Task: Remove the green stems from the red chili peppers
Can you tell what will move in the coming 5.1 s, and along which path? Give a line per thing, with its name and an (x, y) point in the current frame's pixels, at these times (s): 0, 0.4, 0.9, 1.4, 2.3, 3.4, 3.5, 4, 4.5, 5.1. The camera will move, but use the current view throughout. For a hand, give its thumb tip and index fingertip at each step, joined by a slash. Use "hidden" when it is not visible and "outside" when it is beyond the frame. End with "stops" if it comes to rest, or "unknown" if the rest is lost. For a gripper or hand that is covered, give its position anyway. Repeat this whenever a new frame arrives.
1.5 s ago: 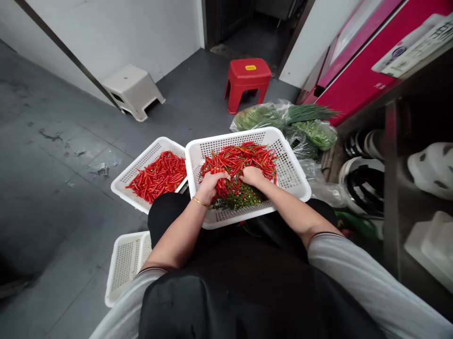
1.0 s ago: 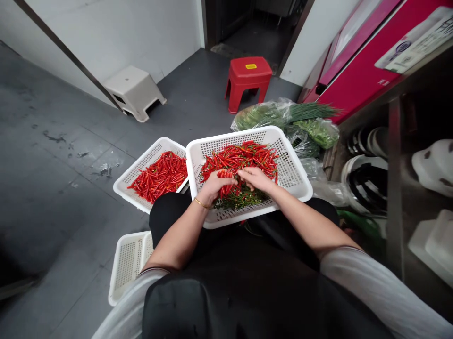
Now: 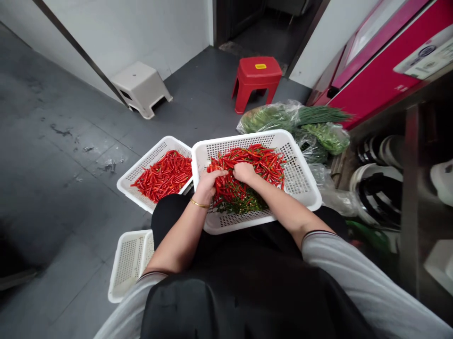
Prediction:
bunch of red chili peppers: (216, 172) (229, 187) (216, 169) (234, 189) hidden hidden hidden hidden hidden hidden
left hand: (228, 172)/(224, 168) (238, 181)/(234, 181) (230, 173)/(227, 169) (244, 190)/(242, 186) unknown
right hand: (234, 170)/(237, 172) (237, 199)/(242, 203) (230, 158)/(231, 160) (241, 175)/(244, 181) (228, 194)/(223, 180) (257, 202)/(259, 192) (247, 199)/(248, 188) (270, 180)/(270, 177) (262, 175)/(260, 173) (253, 176)/(253, 176)

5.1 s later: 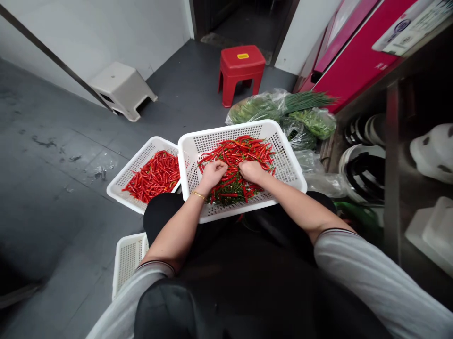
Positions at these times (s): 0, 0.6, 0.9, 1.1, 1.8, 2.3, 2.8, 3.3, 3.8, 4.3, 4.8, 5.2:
bunch of red chili peppers: hidden (230, 179) (229, 177) (237, 177) (232, 176) (229, 170) (231, 177) (233, 180) (224, 171) (232, 174) (222, 173) (226, 174)
left hand: (227, 167)/(227, 169) (235, 173)/(233, 173) (239, 173)/(235, 173) (249, 178)/(243, 181) (244, 176)/(239, 177) (237, 166)/(236, 168) (244, 171)/(237, 173) (244, 175)/(237, 179) (237, 170)/(233, 171) (242, 178)/(238, 177) (235, 169)/(232, 171) (240, 171)/(237, 174)
right hand: (242, 169)/(243, 168) (244, 179)/(246, 178) (246, 178)/(248, 180) (239, 167)/(243, 170) (253, 178)/(254, 178) (247, 173)/(253, 176) (245, 178)/(248, 179) (237, 190)/(242, 196) (254, 186)/(256, 185) (248, 179)/(247, 183) (267, 182)/(265, 181) (257, 193)/(255, 190)

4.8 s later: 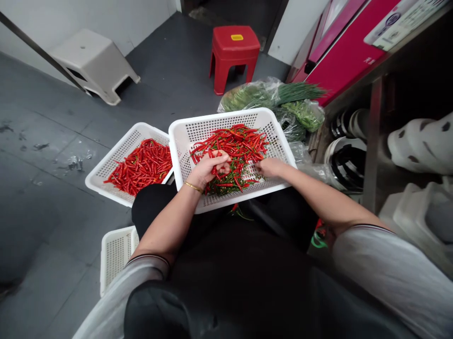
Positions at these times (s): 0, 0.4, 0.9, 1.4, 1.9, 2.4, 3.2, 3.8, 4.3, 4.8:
bunch of red chili peppers: (217, 163) (221, 164) (220, 163) (219, 160) (225, 161) (231, 167) (233, 169) (223, 166) (219, 160) hidden
left hand: (231, 158)/(227, 161) (235, 160)/(232, 163) (235, 161)/(232, 163) (232, 157)/(230, 158) (237, 166)/(235, 163) (245, 175)/(244, 172) (245, 169)/(238, 172) (239, 164)/(228, 165) (236, 156)/(224, 162) (158, 157)/(149, 148)
right hand: (260, 172)/(258, 172) (250, 183)/(248, 181) (248, 190)/(244, 188) (260, 161)/(259, 159) (255, 168)/(254, 168) (250, 166)/(248, 169) (243, 161)/(248, 168) (252, 166)/(253, 165) (235, 169)/(243, 178) (233, 187)/(236, 184)

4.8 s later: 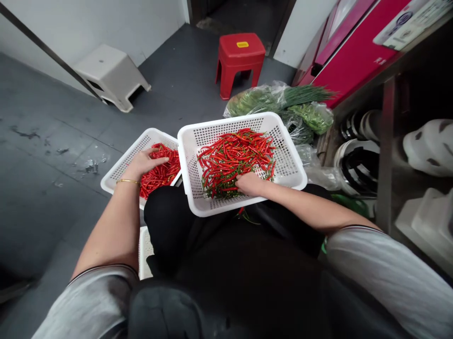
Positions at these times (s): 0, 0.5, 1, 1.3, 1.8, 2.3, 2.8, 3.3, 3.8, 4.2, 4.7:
bunch of red chili peppers: hidden (242, 172) (219, 160) (235, 169) (221, 161) (232, 167) (221, 163) (222, 167) (231, 167) (231, 168) (220, 162)
left hand: (167, 160)/(159, 151) (247, 176)/(249, 175) (230, 161)/(226, 161) (245, 176)/(240, 176) (228, 164)/(229, 163) (244, 169)/(238, 173) (236, 162)/(228, 163) (228, 158)/(230, 163) (243, 166)/(235, 169) (246, 175)/(237, 177) (232, 160)/(227, 162)
right hand: (239, 190)/(242, 187) (247, 174)/(252, 179) (240, 183)/(246, 181) (238, 164)/(242, 169) (241, 174)/(239, 171) (238, 159)/(240, 159) (241, 167)/(244, 168) (269, 178)/(266, 175) (241, 173)/(248, 176) (238, 162)/(243, 172) (255, 169)/(256, 169)

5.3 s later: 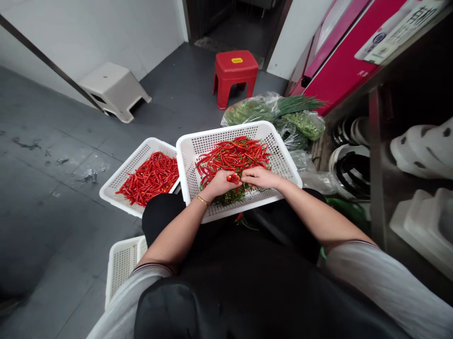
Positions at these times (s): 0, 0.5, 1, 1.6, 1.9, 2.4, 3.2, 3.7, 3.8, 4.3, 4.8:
bunch of red chili peppers: (232, 179) (217, 173) (217, 170) (230, 173) (219, 175) (228, 174) (221, 172) (228, 176) (225, 175) (222, 172) (219, 172)
left hand: (242, 185)/(238, 185) (224, 166)/(226, 168) (230, 166)/(224, 167) (243, 177)/(234, 180) (230, 167)/(227, 170) (242, 177)/(235, 178) (235, 176)/(229, 177) (239, 176)/(234, 178) (235, 175)/(232, 175) (233, 174)/(230, 175) (233, 173)/(226, 172)
right hand: (241, 181)/(248, 184) (252, 180)/(258, 180) (245, 172)/(244, 168) (239, 167)/(242, 170) (248, 176)/(245, 176) (237, 171)/(235, 175) (244, 182)/(245, 179) (237, 168)/(238, 169) (240, 168)/(240, 164) (253, 183)/(251, 180) (243, 184)/(245, 183)

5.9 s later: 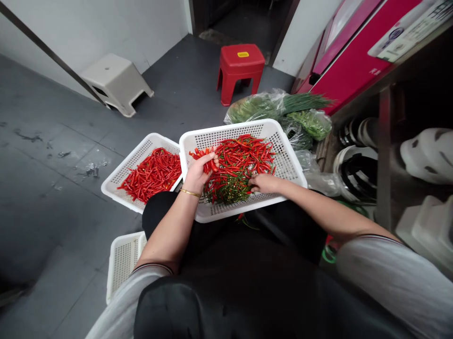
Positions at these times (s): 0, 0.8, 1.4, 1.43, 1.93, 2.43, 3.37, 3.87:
bunch of red chili peppers: (206, 160) (218, 166) (219, 166) (216, 164) (229, 166) (223, 166) (220, 165) hidden
left hand: (216, 154)/(215, 149) (231, 164)/(224, 166) (230, 163)/(226, 160) (227, 161)/(225, 158) (234, 169)/(230, 163) (232, 162)/(227, 158) (229, 168)/(222, 157) unknown
right hand: (249, 185)/(247, 183) (236, 170)/(239, 170) (235, 180)/(240, 181) (234, 179)/(241, 178) (242, 170)/(243, 173) (241, 159)/(241, 164) (246, 161)/(249, 170) (246, 174)/(248, 175)

